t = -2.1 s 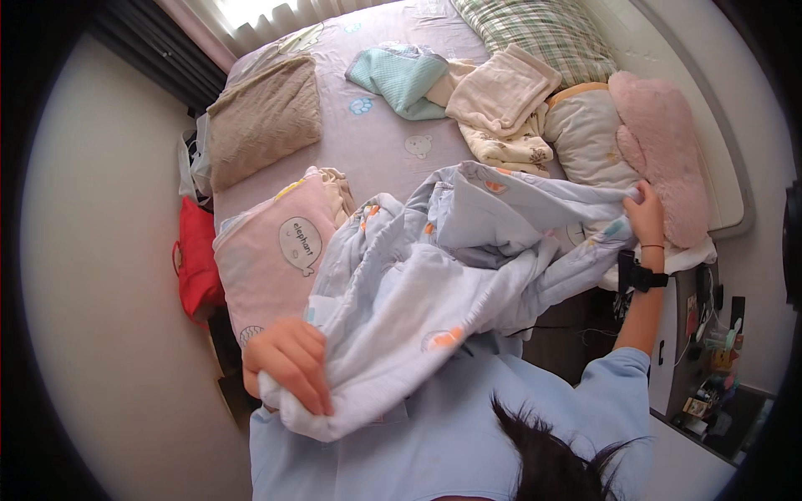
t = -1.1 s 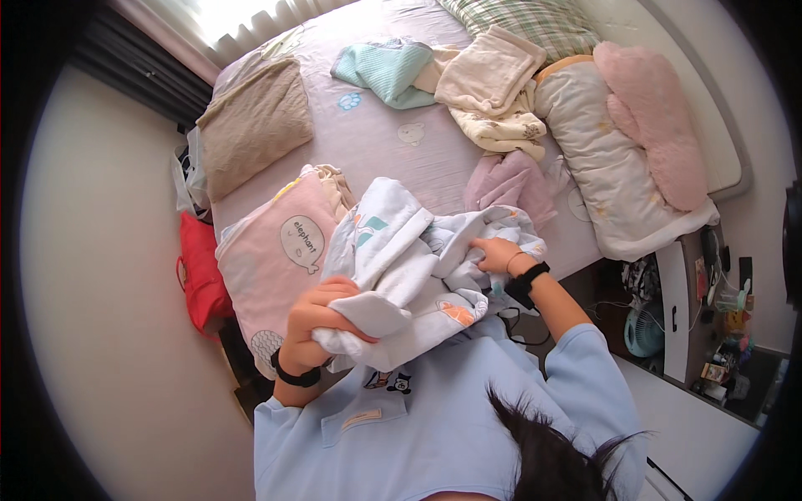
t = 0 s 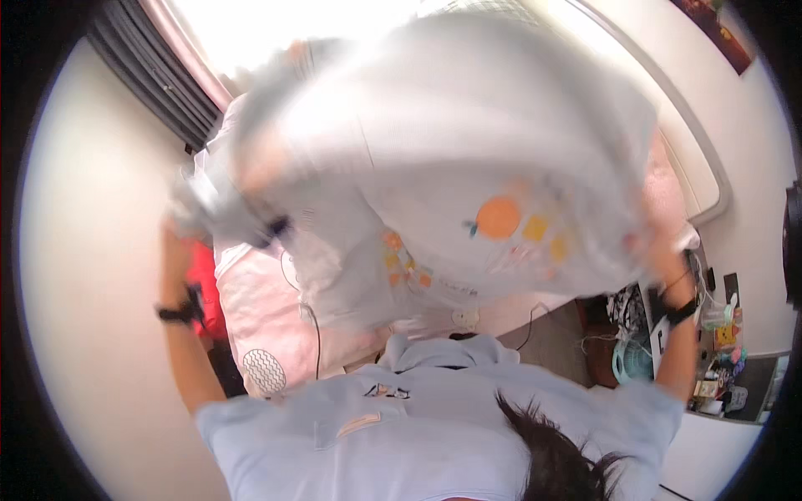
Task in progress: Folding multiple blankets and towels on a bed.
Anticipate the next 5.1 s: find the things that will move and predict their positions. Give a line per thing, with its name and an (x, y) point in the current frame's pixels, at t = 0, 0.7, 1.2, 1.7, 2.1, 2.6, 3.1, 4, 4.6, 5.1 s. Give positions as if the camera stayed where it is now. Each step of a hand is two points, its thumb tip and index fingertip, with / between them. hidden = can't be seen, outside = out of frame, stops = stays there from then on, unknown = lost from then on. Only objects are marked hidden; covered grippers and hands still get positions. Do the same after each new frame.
light blue quilt with orange fruit print: (426, 175) (406, 276) (420, 239) (450, 162) (475, 235) (467, 239) (470, 244) (473, 223) (468, 227) (474, 201)
left hand: (180, 222)/(172, 211) (264, 307)/(255, 296) unknown
right hand: (635, 232)/(639, 213) (558, 353)/(556, 337) unknown

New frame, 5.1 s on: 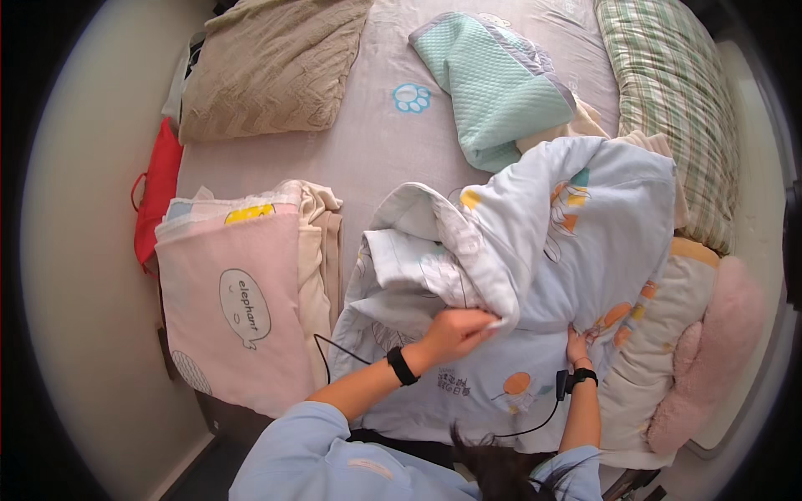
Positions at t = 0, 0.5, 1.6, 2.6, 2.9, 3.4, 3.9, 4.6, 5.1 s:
light blue quilt with orange fruit print: (514, 288) (514, 301) (484, 272) (500, 262) (473, 271) (485, 300) (487, 332) (460, 356) (461, 401)
left hand: (484, 319)/(481, 318) (430, 286)/(438, 283) (370, 158)/(336, 150) (364, 165)/(335, 144) (387, 349)/(384, 322) (345, 412)/(325, 400) (333, 412)/(330, 407) (353, 463)/(365, 449) outside/(340, 494)
right hand: (570, 321)/(587, 324) (459, 314)/(468, 289) (613, 288)/(627, 279) (655, 231)/(660, 234) (572, 399)/(578, 399) (556, 424)/(558, 427) (566, 450)/(567, 453) (520, 428)/(509, 421) (548, 437)/(543, 425)

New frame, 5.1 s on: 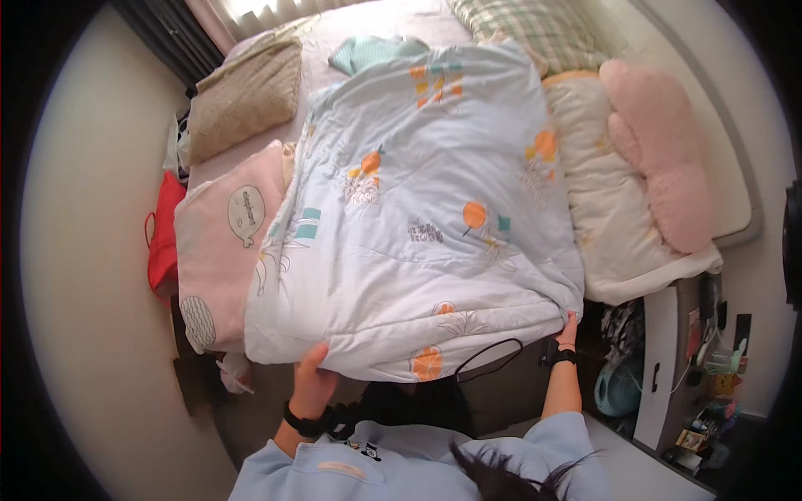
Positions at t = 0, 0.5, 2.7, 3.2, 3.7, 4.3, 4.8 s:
light blue quilt with orange fruit print: (426, 213) (398, 123) (443, 175) (445, 175) (438, 170) (368, 158) (363, 178)
left hand: (322, 342)/(321, 315) (56, 229)/(65, 198) (301, 193)/(288, 193) (339, 212)/(331, 209) (345, 220)/(339, 219) (338, 215)/(340, 213) (312, 228)/(326, 228)

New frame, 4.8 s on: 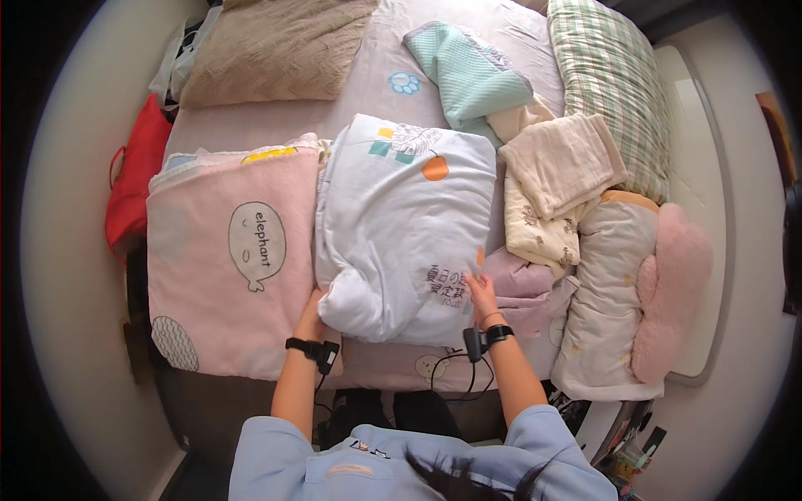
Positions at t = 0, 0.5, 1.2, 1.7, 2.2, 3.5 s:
light blue quilt with orange fruit print: (403, 228) (418, 226) (148, 245) (191, 297) (218, 324) (217, 255)
right hand: (461, 275)/(475, 267) (468, 287)/(467, 287) unknown

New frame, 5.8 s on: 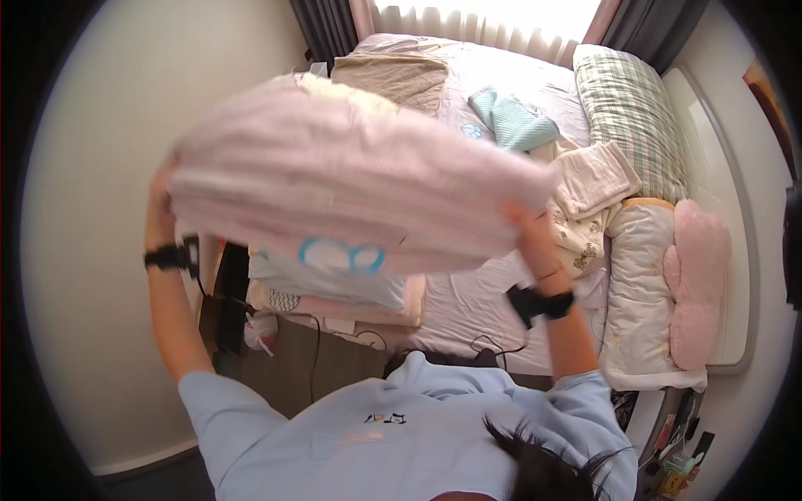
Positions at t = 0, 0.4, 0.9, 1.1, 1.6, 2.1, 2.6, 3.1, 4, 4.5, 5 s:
lilac blanket with bear and paw print: (351, 175) (340, 234) (336, 226) stops
cream blanket with brown floral print: (580, 244) (580, 244) (580, 244) (580, 244) (569, 215) (485, 281) (517, 263) (457, 130) (327, 218) stops
small lilac cloth with cream edge: (571, 303) (571, 303) (571, 303) (571, 303) (571, 303) (571, 303) (571, 303) (571, 303) (571, 303) (560, 306) (545, 291)
pale peach towel: (591, 179) (591, 179) (591, 179) (591, 179) (558, 154) (504, 200) (508, 205) (504, 203) (497, 201) stops
left hand: (185, 160)/(193, 150) (308, 257)/(292, 229) (347, 258)/(332, 231) (400, 268)/(391, 260) (489, 227)/(489, 227) (447, 295)/(426, 294) (481, 236)/(472, 223) (269, 42)/(271, 33) (430, 274)/(435, 263) (540, 310)/(538, 291) (528, 322)/(525, 313)
right hand: (508, 198)/(503, 185) (412, 287)/(424, 276) (604, 274)/(604, 277) (590, 258)/(586, 264) (530, 234)/(529, 229) (542, 268)/(553, 258) (571, 257)/(564, 259) (654, 150)/(633, 137) (632, 327)/(630, 332) (601, 327)/(603, 329) (587, 276)/(572, 273)

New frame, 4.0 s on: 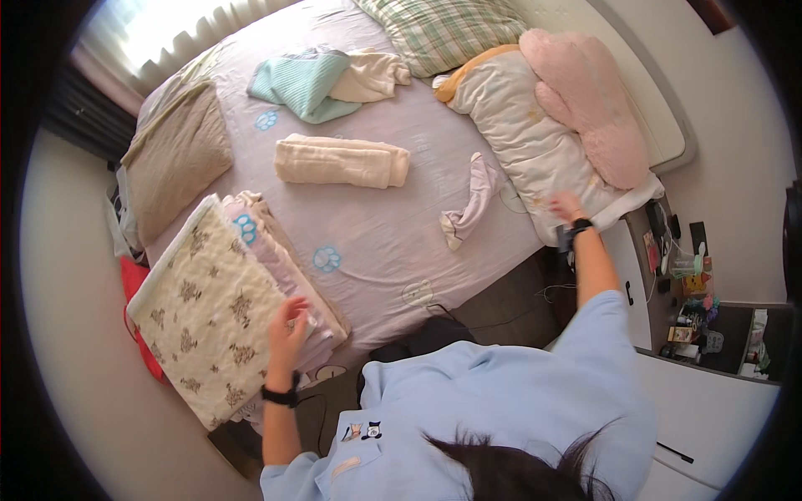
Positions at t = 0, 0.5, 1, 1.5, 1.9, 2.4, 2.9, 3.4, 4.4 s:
small lilac cloth with cream edge: (472, 203) (467, 206) (438, 212) (406, 217) (277, 259) (213, 354) (218, 357) (219, 347) (222, 340)
pale peach towel: (341, 163) (341, 163) (341, 163) (341, 163) (341, 163) (341, 163) (341, 163) (331, 165) (363, 239)
left hand: (305, 310)/(302, 296) (447, 230)/(433, 214) (437, 264)/(430, 253) (390, 212)/(381, 193) (228, 340)/(204, 316) (193, 396)/(194, 394) (229, 363)/(236, 350) (244, 354)/(248, 339) (317, 262)/(314, 271)
right hand: (550, 191)/(551, 195) (518, 206)/(522, 204) (466, 179)/(448, 186) (411, 222)/(400, 204) (299, 256)/(300, 253) (198, 299)/(196, 283) (423, 202)/(428, 198) (358, 173)/(365, 142) (410, 246)/(401, 224)

